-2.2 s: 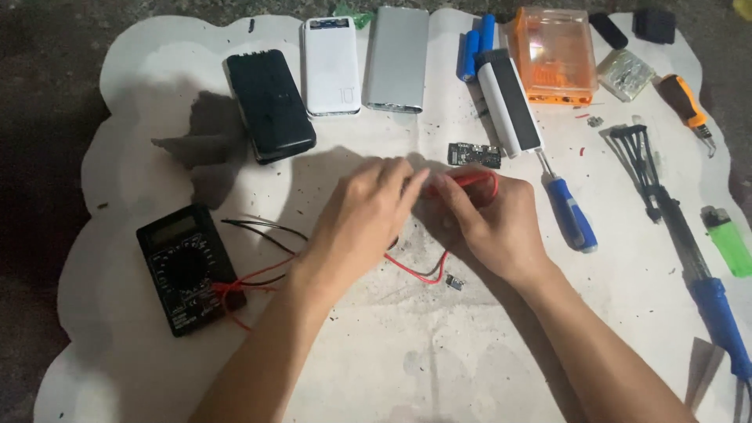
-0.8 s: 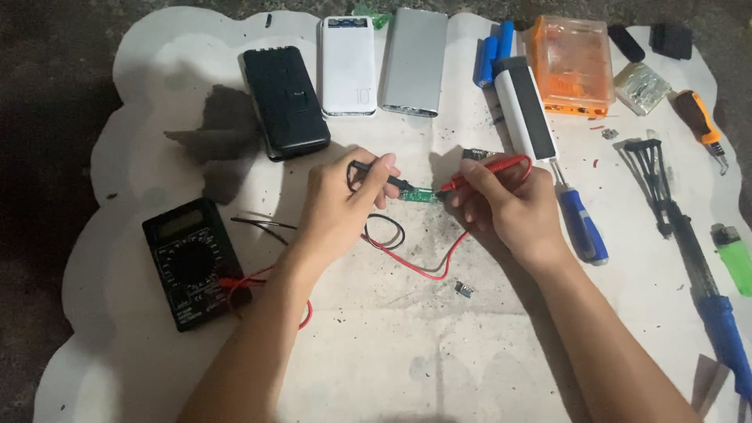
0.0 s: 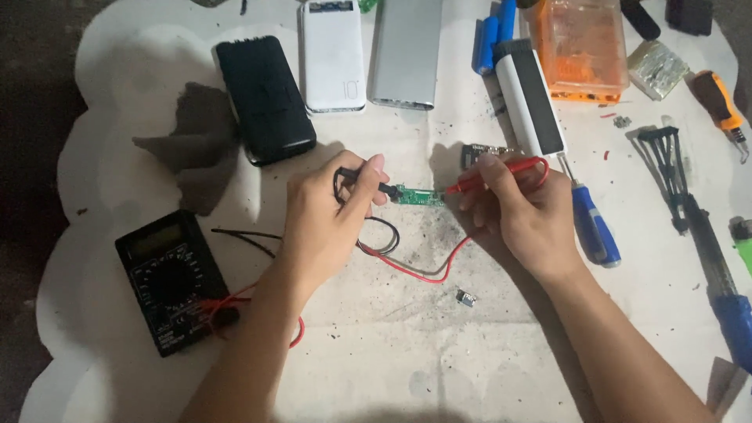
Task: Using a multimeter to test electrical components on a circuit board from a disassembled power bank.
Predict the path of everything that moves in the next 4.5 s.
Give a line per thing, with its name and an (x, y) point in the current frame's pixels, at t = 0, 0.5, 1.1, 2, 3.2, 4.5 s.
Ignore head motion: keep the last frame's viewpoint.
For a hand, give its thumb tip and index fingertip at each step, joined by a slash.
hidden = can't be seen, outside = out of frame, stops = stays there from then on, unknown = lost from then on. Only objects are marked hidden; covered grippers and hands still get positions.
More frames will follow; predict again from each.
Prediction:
red multimeter probe: (486, 176) (485, 178) (460, 184) (460, 181) (486, 176) (483, 173)
black multimeter probe: (370, 182) (369, 182) (368, 182) (369, 182) (383, 188) (397, 191)
left hand: (378, 160)/(381, 183) (378, 160)/(380, 184) (374, 160)/(379, 186) (377, 160)/(381, 183) (391, 166)/(393, 186) (408, 174)/(406, 194)
right hand: (485, 155)/(467, 185) (475, 158)/(459, 191) (449, 177)/(433, 185) (446, 172)/(431, 183) (480, 158)/(465, 179) (472, 157)/(460, 179)

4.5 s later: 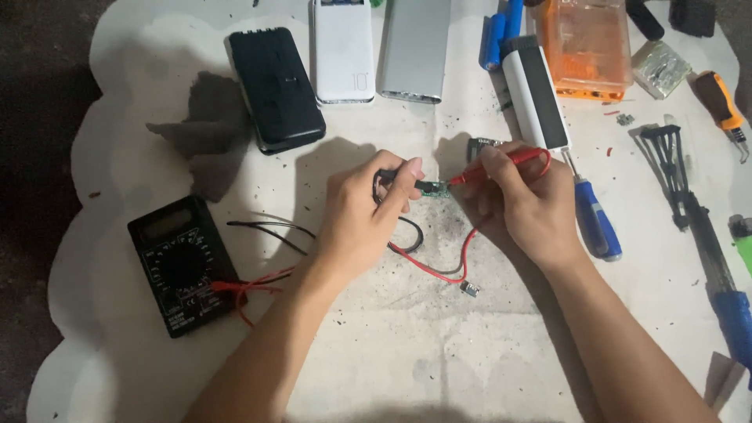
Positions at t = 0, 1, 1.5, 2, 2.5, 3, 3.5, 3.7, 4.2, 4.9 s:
left hand: (418, 165)/(415, 186) (410, 160)/(409, 179) (402, 156)/(404, 174) (409, 161)/(408, 180) (408, 162)/(407, 180) (410, 161)/(409, 179) (403, 158)/(407, 179) (413, 162)/(414, 180) (402, 158)/(403, 178) (412, 163)/(412, 181)

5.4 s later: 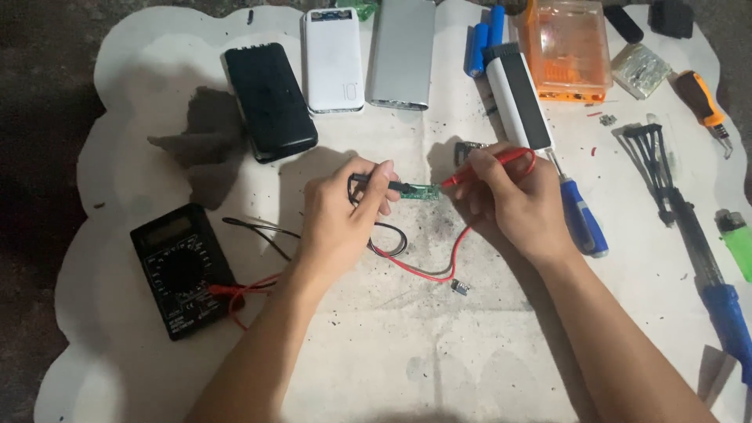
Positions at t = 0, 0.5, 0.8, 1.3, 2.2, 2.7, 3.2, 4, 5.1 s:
left hand: (388, 167)/(391, 185) (397, 171)/(400, 188) (393, 170)/(396, 187) (400, 170)/(401, 188) (397, 171)/(400, 190) (394, 170)/(395, 188) (403, 173)/(404, 190) (391, 170)/(394, 188) (396, 169)/(400, 187)
right hand: (477, 152)/(463, 169) (460, 157)/(448, 175) (472, 155)/(459, 172) (456, 160)/(443, 178) (454, 161)/(443, 177) (471, 155)/(458, 172) (462, 160)/(449, 174) (471, 156)/(458, 170) (473, 155)/(460, 169)

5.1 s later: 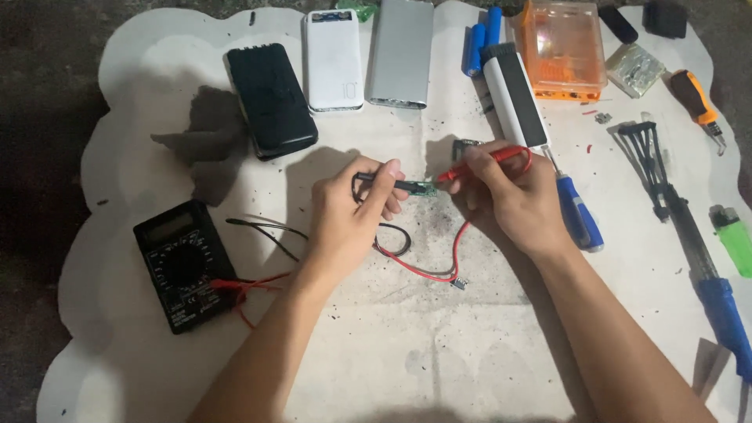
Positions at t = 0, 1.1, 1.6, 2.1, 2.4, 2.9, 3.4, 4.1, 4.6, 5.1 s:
black multimeter probe: (390, 182) (379, 180) (391, 182) (391, 183) (384, 183) (390, 183) (393, 183) (389, 184) (375, 178) (394, 184)
right hand: (468, 152)/(456, 166) (466, 154)/(456, 174) (460, 156)/(448, 175) (458, 158)/(447, 180) (464, 156)/(455, 174) (458, 158)/(448, 176) (462, 159)/(451, 178) (464, 155)/(451, 174) (475, 148)/(463, 162) (458, 157)/(445, 172)

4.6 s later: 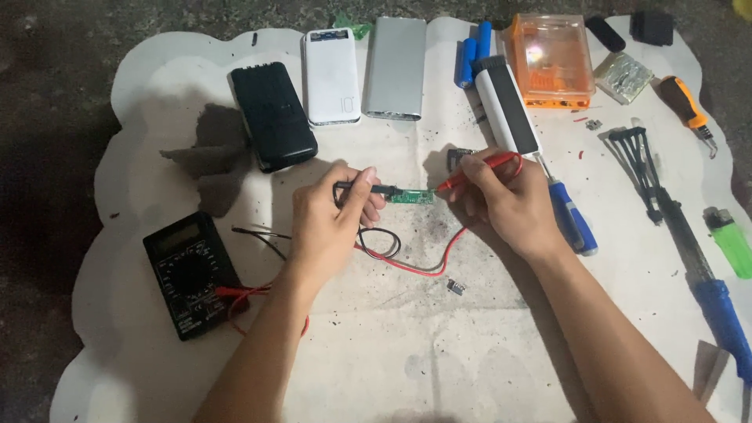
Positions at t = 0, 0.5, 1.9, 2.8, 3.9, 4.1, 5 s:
black multimeter probe: (369, 188) (387, 193) (378, 191) (383, 194) (386, 194) (387, 195) (376, 192)
left hand: (373, 172)/(377, 191) (391, 179)/(395, 195) (383, 177)/(385, 194) (389, 180)/(391, 196) (391, 182)/(393, 196) (391, 181)/(394, 196) (381, 178)/(387, 194)
right hand: (465, 157)/(454, 171) (448, 166)/(437, 181) (459, 159)/(450, 180) (451, 167)/(441, 188) (452, 170)/(439, 186) (451, 170)/(439, 185) (464, 161)/(451, 175)

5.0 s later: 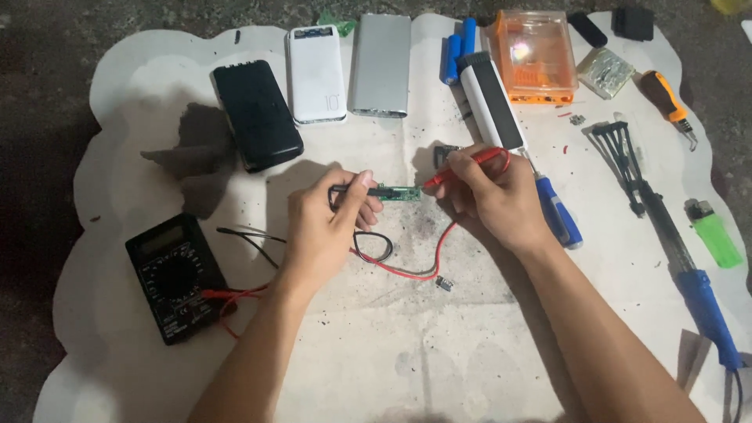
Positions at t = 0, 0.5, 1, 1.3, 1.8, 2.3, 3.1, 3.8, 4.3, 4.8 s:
red multimeter probe: (459, 168) (452, 171) (455, 170) (457, 170) (455, 172) (453, 175) (443, 181) stops
black multimeter probe: (363, 190) (373, 193) (371, 192) (371, 193) (371, 192) (346, 186) (354, 190) (348, 190) stops
left hand: (368, 176)/(374, 192) (378, 177)/(382, 195) (377, 178)/(381, 193) (376, 178)/(378, 195) (374, 177)/(378, 193) (345, 162)/(352, 186) (356, 169)/(359, 192) (349, 167)/(354, 191) (348, 165)/(354, 188) (345, 163)/(349, 186)
right hand: (450, 158)/(437, 172) (438, 164)/(427, 179) (443, 161)/(430, 180) (446, 159)/(433, 175) (444, 160)/(434, 175) (441, 169)/(431, 181) (431, 180)/(419, 191) (429, 174)/(422, 191) stops

